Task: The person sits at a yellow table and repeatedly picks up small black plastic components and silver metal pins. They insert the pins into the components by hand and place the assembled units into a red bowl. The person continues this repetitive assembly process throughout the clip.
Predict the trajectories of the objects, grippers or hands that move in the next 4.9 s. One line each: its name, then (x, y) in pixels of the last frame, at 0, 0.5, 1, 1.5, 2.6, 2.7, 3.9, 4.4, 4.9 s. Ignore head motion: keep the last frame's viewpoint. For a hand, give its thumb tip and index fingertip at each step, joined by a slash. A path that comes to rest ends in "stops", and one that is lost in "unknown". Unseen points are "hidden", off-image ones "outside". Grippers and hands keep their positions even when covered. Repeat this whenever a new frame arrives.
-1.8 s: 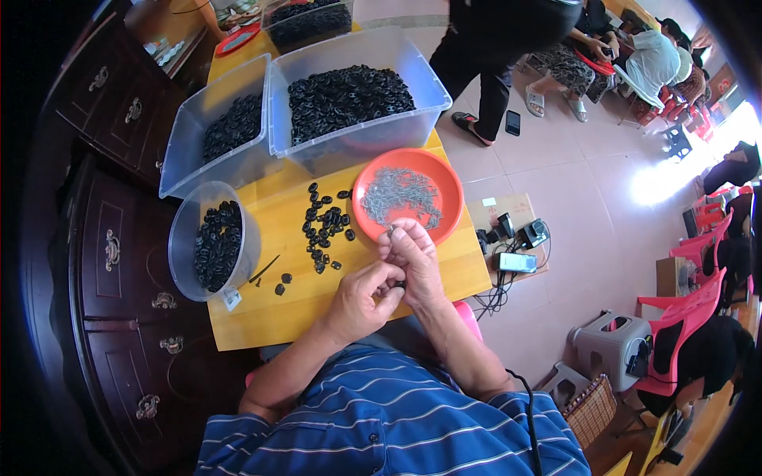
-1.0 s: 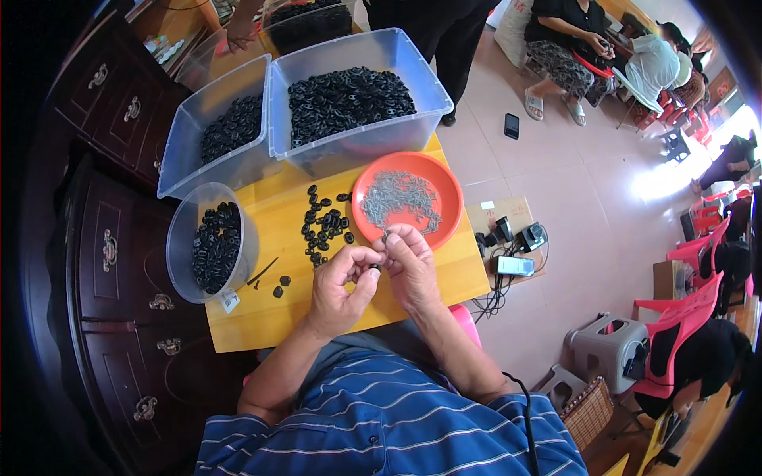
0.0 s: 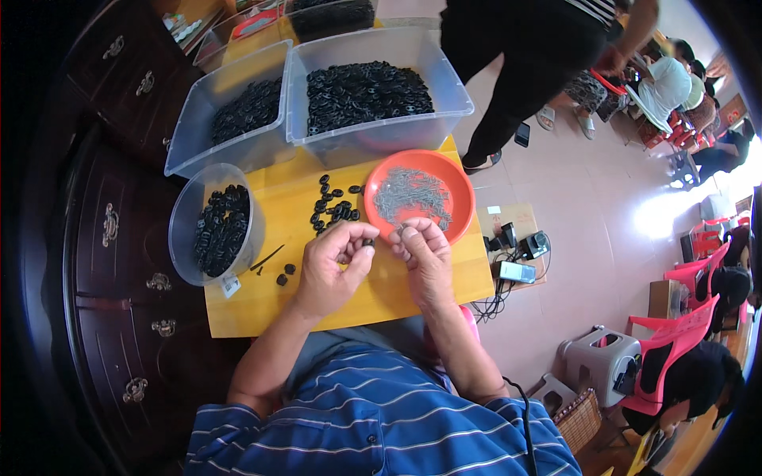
black oval plastic piece: (368, 243) (387, 230) (382, 231) (381, 234) stops
left hand: (368, 253)/(374, 236) (385, 240)/(389, 223) (376, 240)/(386, 220) (375, 244)/(388, 225) stops
right hand: (408, 229)/(407, 223) (410, 232)/(409, 227) (404, 237)/(402, 230) (399, 240)/(397, 232) (388, 242)/(385, 240) stops

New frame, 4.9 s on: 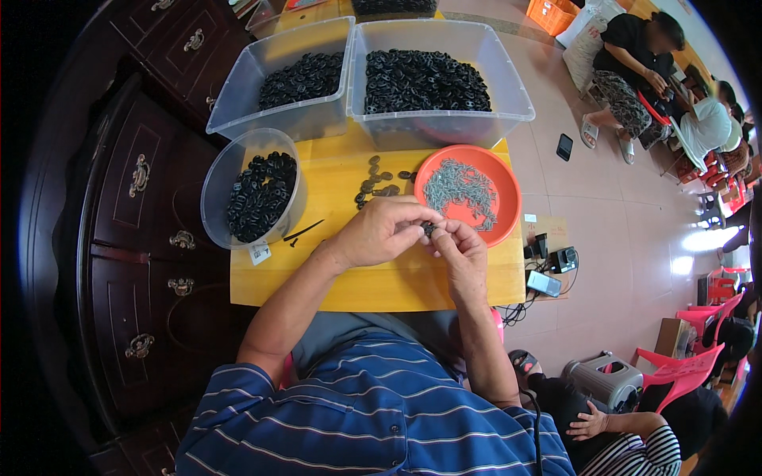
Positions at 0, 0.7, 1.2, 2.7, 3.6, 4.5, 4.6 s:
black oval plastic piece with pin: hidden hidden (428, 230) (450, 228) (440, 232) hidden hidden
right hand: (437, 233)/(432, 226) (430, 237)/(428, 231) (431, 236)/(432, 225) (453, 233)/(460, 224) (449, 230)/(449, 225) (424, 244)/(430, 230) (424, 243)/(430, 230)

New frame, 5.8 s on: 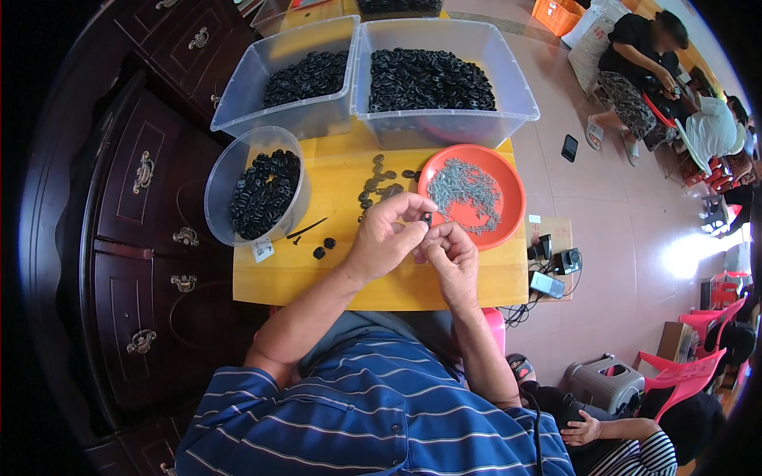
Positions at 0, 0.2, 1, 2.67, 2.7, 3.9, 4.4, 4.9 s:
black oval plastic piece: (426, 219) (425, 220) (427, 224) (415, 223) (416, 225) (424, 228) (423, 231) (427, 234)
black oval plastic piece with pin: hidden hidden hidden (439, 223) (438, 223) (426, 231) stops
left hand: (423, 227)/(434, 211) (420, 227)/(430, 211) (424, 232)/(434, 217) (412, 233)/(420, 215) (413, 234)/(421, 217) (416, 237)/(430, 219) (418, 241)/(436, 214) (426, 243)/(432, 218)
right hand: (429, 242)/(427, 239) (425, 243)/(426, 239) (427, 241)/(429, 237) (448, 221)/(447, 222) (447, 221)/(446, 222) (432, 233)/(430, 223) (432, 231)/(421, 232) (440, 229)/(431, 230)

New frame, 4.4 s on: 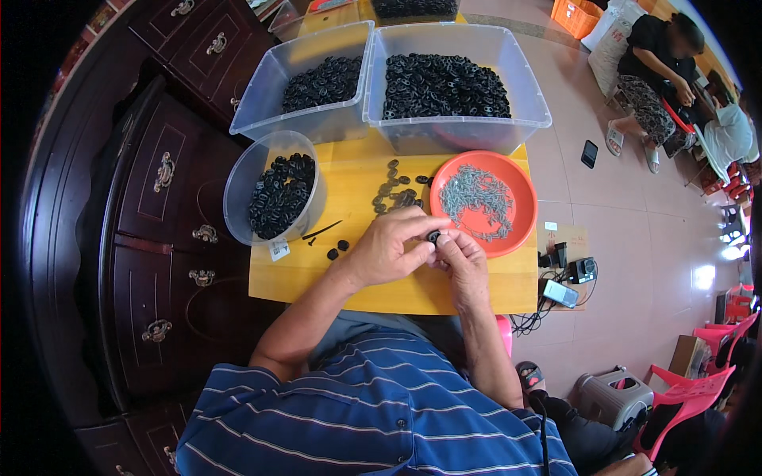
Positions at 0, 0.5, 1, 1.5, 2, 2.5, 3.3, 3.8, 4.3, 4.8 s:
black oval plastic piece: (433, 237) (437, 240) (434, 242) (381, 269) (360, 255) (340, 242) stops
black oval plastic piece with pin: (435, 238) (438, 241) (436, 243) (383, 271) hidden hidden hidden hidden hidden hidden
black oval plastic piece: hidden hidden hidden (398, 247) (398, 247) hidden hidden (395, 282) (399, 276) (426, 249)
left hand: (428, 247)/(446, 220) (436, 249)/(442, 224) (431, 252)/(439, 232) (386, 277)/(386, 263) (388, 259)/(391, 240) (406, 240)/(402, 238) (460, 227)/(461, 220) (462, 226)/(462, 221) (464, 219)/(466, 215) (408, 240)/(409, 235)
right hand: (443, 237)/(432, 237) (451, 234)/(442, 236) (447, 238)/(437, 241) (420, 254)/(418, 260) (420, 258)/(419, 264) (421, 252)/(418, 253) (398, 276)/(396, 284) (396, 284)/(396, 282) (402, 276)/(401, 274) (428, 248)/(428, 238)

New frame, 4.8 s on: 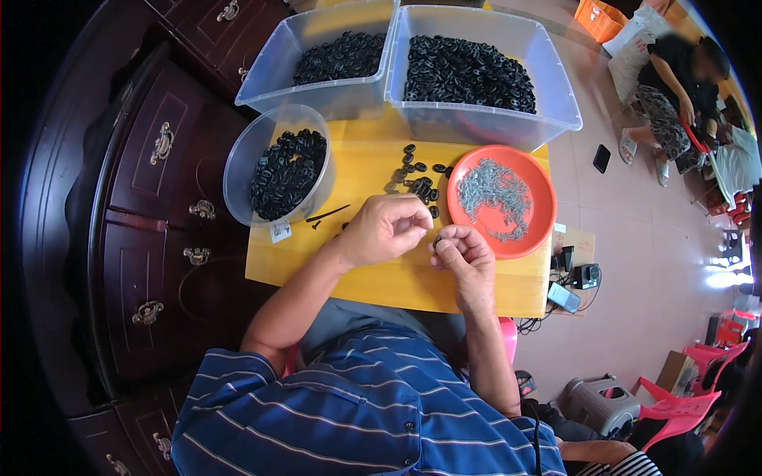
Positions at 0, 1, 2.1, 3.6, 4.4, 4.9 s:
black oval plastic piece: (438, 243) (434, 243) (435, 244) (452, 234) (447, 238) (442, 239)
black oval plastic piece: hidden hidden hidden (431, 224) (434, 230) (440, 236)
small silver metal pin: (427, 230) (428, 238) (432, 240) (449, 230) hidden hidden
left hand: (422, 232)/(424, 227) (423, 241)/(429, 229) (426, 243)/(435, 229) (431, 233)/(440, 215) (431, 241)/(444, 222) (434, 245)/(452, 229)
right hand: (442, 242)/(442, 232) (437, 246)/(439, 236) (436, 246)/(439, 238) (459, 237)/(460, 228) (452, 239)/(452, 230) (448, 239)/(444, 235)

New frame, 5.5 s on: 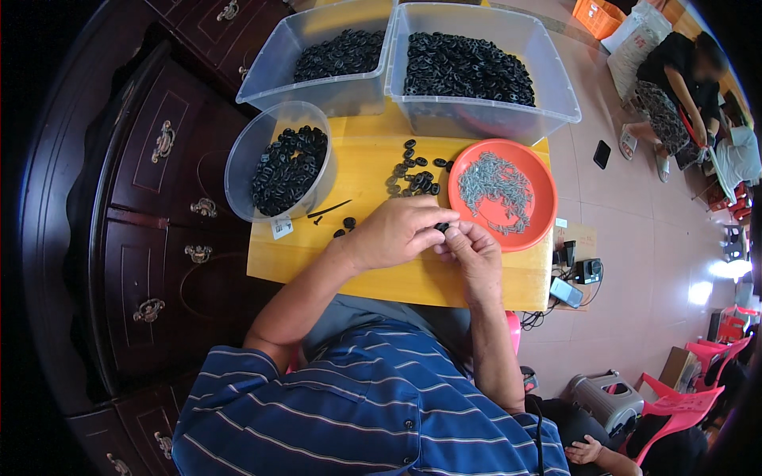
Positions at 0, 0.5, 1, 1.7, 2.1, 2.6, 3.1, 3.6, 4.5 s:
black oval plastic piece: (444, 230) (443, 231) (448, 232) (442, 234) (389, 268) hidden hidden hidden hidden
black oval plastic piece: (442, 227) (442, 230) (447, 230) (441, 232) (389, 267) hidden hidden hidden hidden
left hand: (439, 238)/(457, 217) (440, 244)/(454, 215) (445, 241)/(449, 217) (442, 240)/(443, 223) (391, 275)/(391, 261) (388, 240)/(388, 225) (392, 227)/(389, 222) (419, 233)/(421, 230) (478, 208)/(474, 204)
right hand: (450, 231)/(443, 230) (451, 229)/(441, 233) (462, 224)/(449, 225) (453, 228)/(442, 231) (443, 235)/(439, 240) (438, 236)/(435, 240) (428, 241)/(425, 245) (431, 236)/(426, 232) (414, 261)/(412, 265)

